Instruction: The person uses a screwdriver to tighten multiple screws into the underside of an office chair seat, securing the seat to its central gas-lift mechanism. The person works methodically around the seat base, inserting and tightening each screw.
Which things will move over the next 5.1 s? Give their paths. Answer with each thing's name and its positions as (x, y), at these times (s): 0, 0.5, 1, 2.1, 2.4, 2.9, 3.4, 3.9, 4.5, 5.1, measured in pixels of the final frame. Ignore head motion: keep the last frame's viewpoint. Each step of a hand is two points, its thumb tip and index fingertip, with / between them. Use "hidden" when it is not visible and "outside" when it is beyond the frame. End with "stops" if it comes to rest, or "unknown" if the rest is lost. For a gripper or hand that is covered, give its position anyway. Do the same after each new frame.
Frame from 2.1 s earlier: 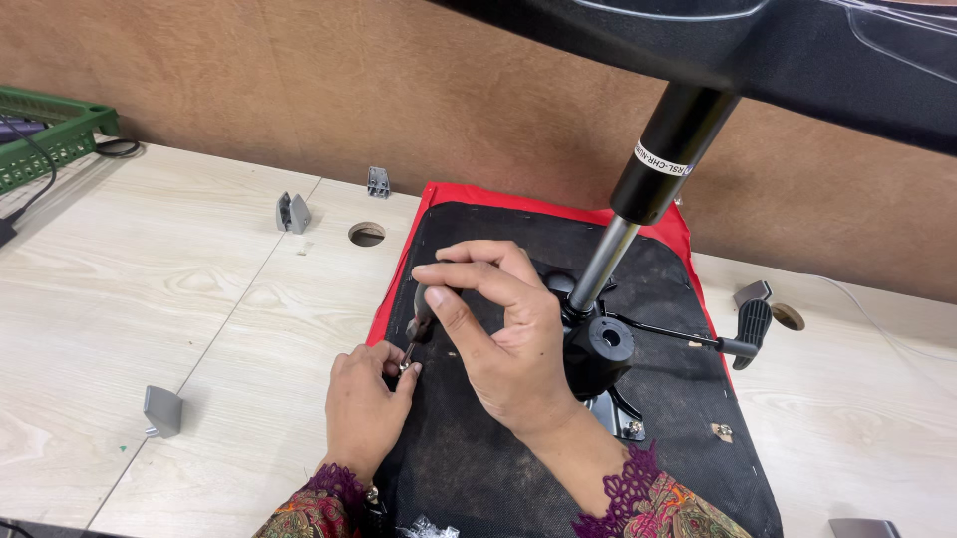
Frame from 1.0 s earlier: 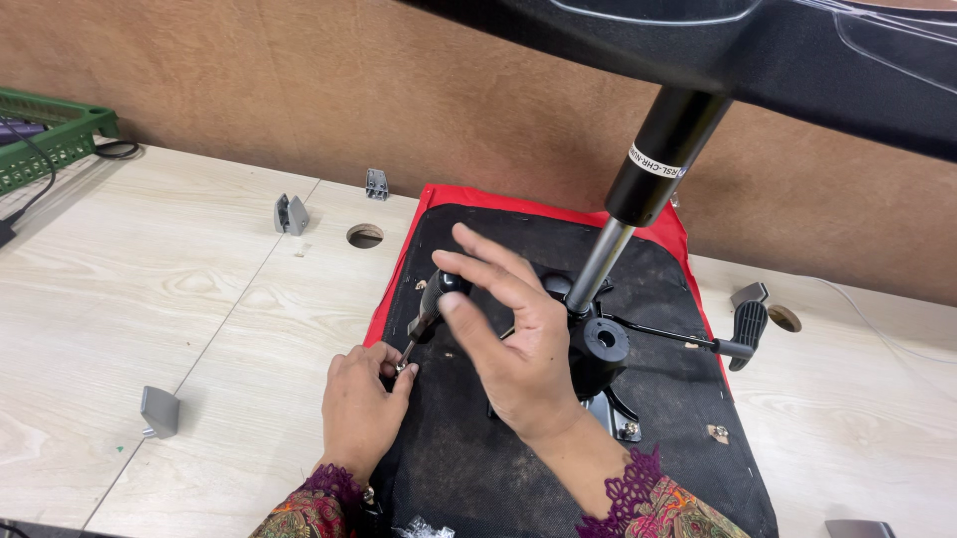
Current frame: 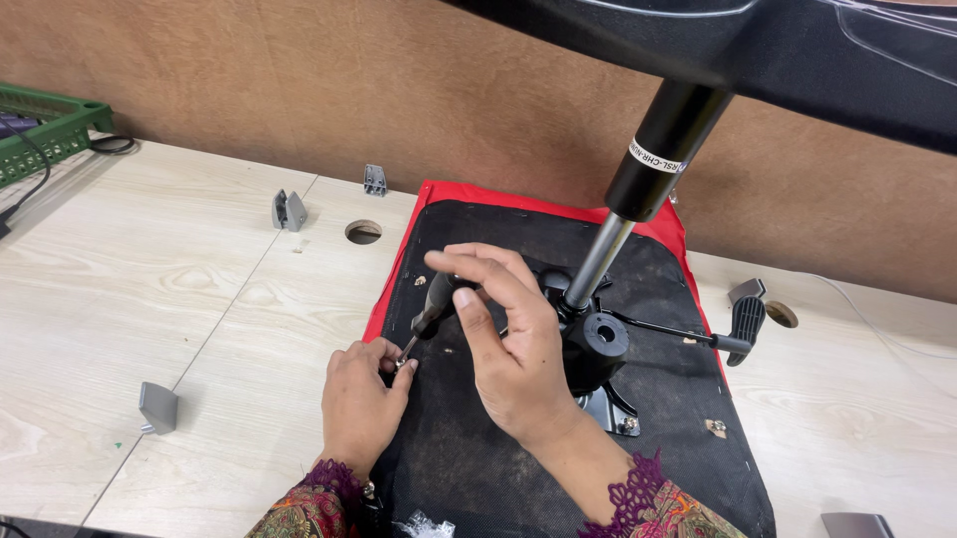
black-handled screwdriver: (431, 309) (435, 327) (596, 353) (694, 329) (638, 322) (618, 311) stops
left hand: (411, 364)/(397, 366) (411, 365)/(397, 367) (412, 365)/(399, 368) (411, 367)/(399, 368) (411, 366)/(399, 368) (416, 366)/(403, 352) (407, 365)/(411, 350) (415, 365)/(403, 361) (411, 366)/(405, 358) (406, 370)/(412, 353)
right hand: (458, 292)/(433, 262) (440, 334)/(438, 286) (668, 351)/(679, 310) (747, 359)/(765, 368) (655, 347)/(683, 353) (612, 353)/(637, 353) (631, 352)/(634, 353) (661, 358)/(657, 361) (656, 356)/(649, 362) (654, 360)/(647, 363)

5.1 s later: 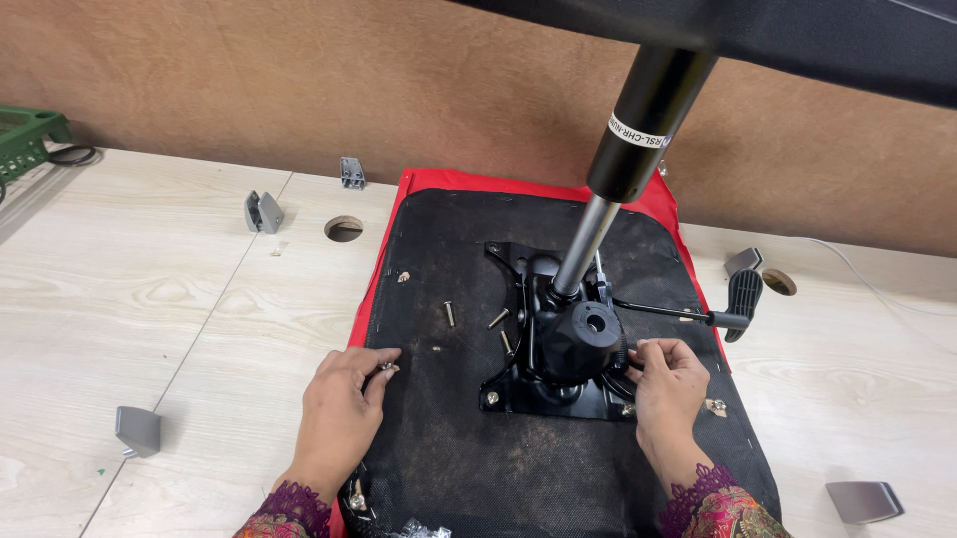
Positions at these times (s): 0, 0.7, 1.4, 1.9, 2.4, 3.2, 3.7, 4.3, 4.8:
left hand: (389, 372)/(394, 353) (404, 370)/(382, 340) (410, 371)/(378, 363) (386, 371)/(387, 362) (397, 377)/(380, 340) (389, 369)/(397, 359) (411, 365)/(369, 367) (406, 371)/(373, 375) (386, 367)/(395, 350)

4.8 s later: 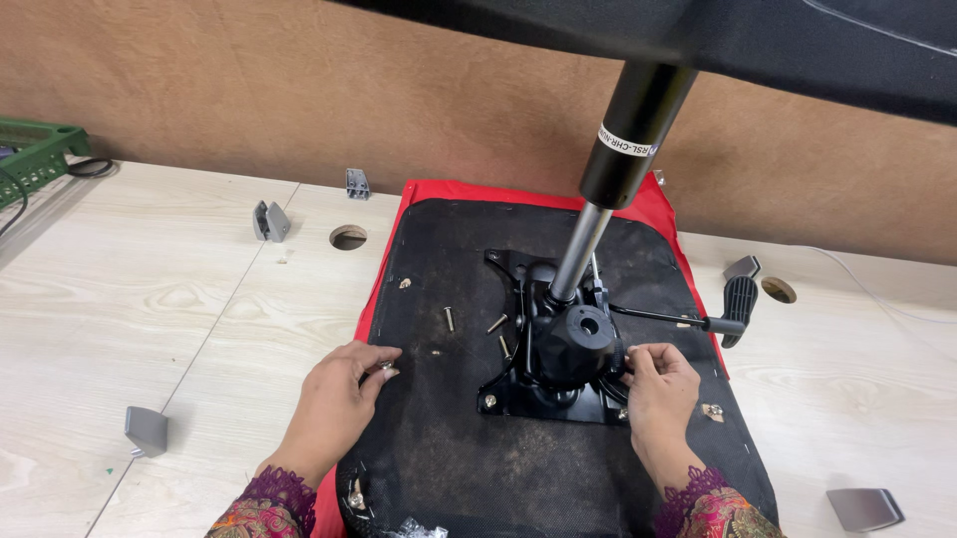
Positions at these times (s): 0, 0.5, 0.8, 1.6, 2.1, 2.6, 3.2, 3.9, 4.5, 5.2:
black-handled screwdriver: (601, 296) (599, 293) (599, 291) (599, 293) (598, 293) (597, 295) (602, 302) (627, 324) (798, 360) (744, 393)
silver screw: (386, 368) (386, 367) (385, 370) (384, 369) hidden hidden hidden (499, 347) stops
left hand: (387, 370)/(396, 354) (414, 374)/(378, 354) (389, 372)/(396, 357) (393, 374)/(394, 360) (400, 354)/(373, 376) (448, 318)/(432, 320) (502, 340)/(488, 331) (505, 376)/(488, 355) (538, 433)/(524, 407) (533, 455)/(527, 428)
right hand: (635, 347)/(629, 354) (635, 347)/(631, 354) (636, 346)/(630, 354) (635, 345)/(630, 353) (634, 346)/(628, 354) (633, 346)/(628, 353) (600, 348)/(618, 340) (648, 339)/(641, 332) (862, 334)/(848, 334) (778, 355)/(773, 346)

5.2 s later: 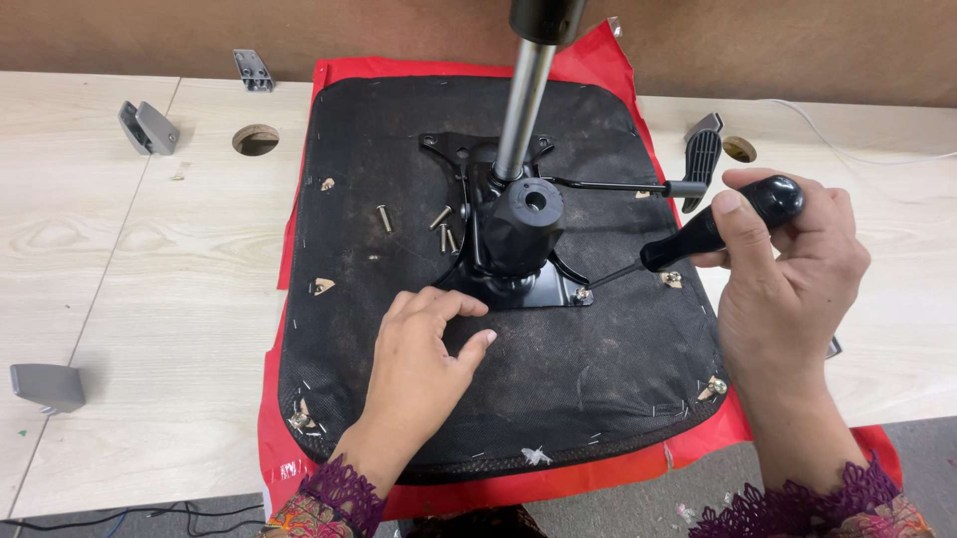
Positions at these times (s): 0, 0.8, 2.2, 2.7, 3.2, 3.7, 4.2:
black-handled screwdriver: (694, 238) (667, 232) (649, 209) (658, 203) (657, 202) (646, 193) (650, 200)
left hand: (487, 337)/(478, 312) (534, 342)/(526, 323) (598, 302)/(582, 290) (604, 298)/(588, 284) stops
right hand: (729, 190)/(725, 182) (676, 195)/(685, 161) (646, 173)/(660, 141) (653, 181)/(659, 147) (686, 161)/(653, 140) (665, 143)/(648, 118) (662, 131)/(654, 109)

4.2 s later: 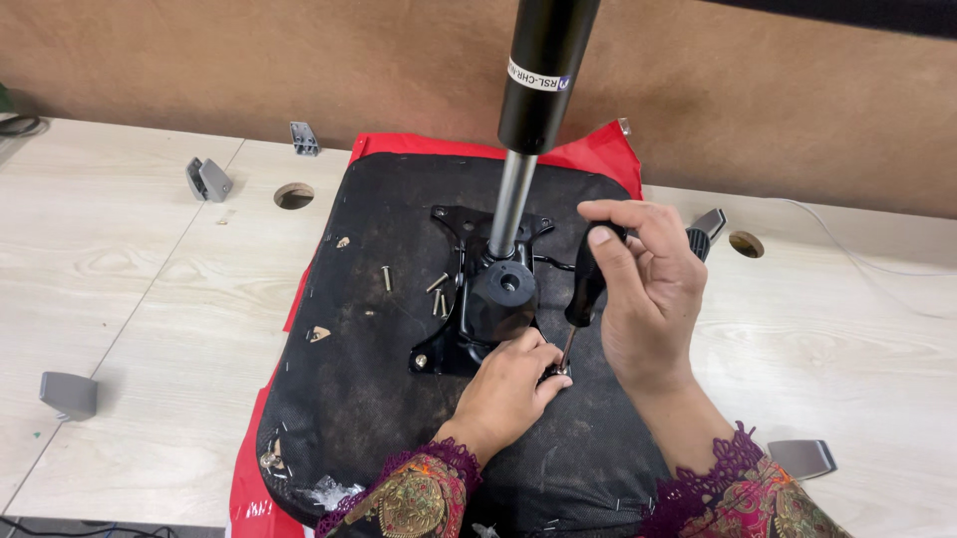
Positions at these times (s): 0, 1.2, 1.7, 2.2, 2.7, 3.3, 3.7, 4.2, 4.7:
right hand: (597, 233)/(589, 214) (571, 247)/(583, 222) (569, 247)/(588, 231) (618, 245)/(606, 226) (630, 246)/(610, 225) (621, 240)/(592, 225) (617, 243)/(593, 226) (618, 234)/(601, 221) (596, 236)/(590, 223)

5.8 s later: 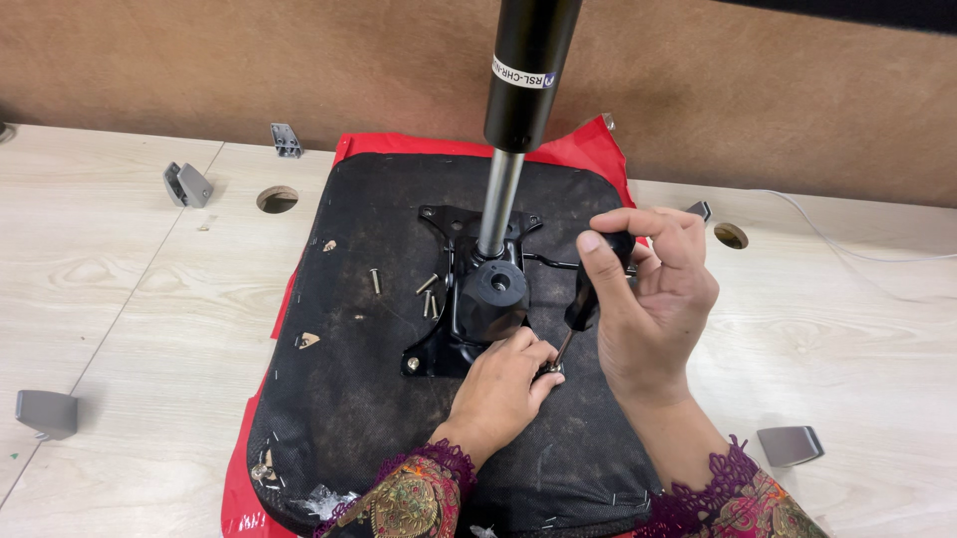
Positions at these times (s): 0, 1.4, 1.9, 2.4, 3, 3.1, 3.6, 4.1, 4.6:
right hand: (592, 240)/(597, 228) (593, 239)/(590, 224) (566, 243)/(586, 232) (600, 238)/(601, 223) (615, 239)/(598, 226) (589, 240)/(592, 229) (620, 237)/(603, 226) (627, 245)/(602, 229) (639, 235)/(610, 222)

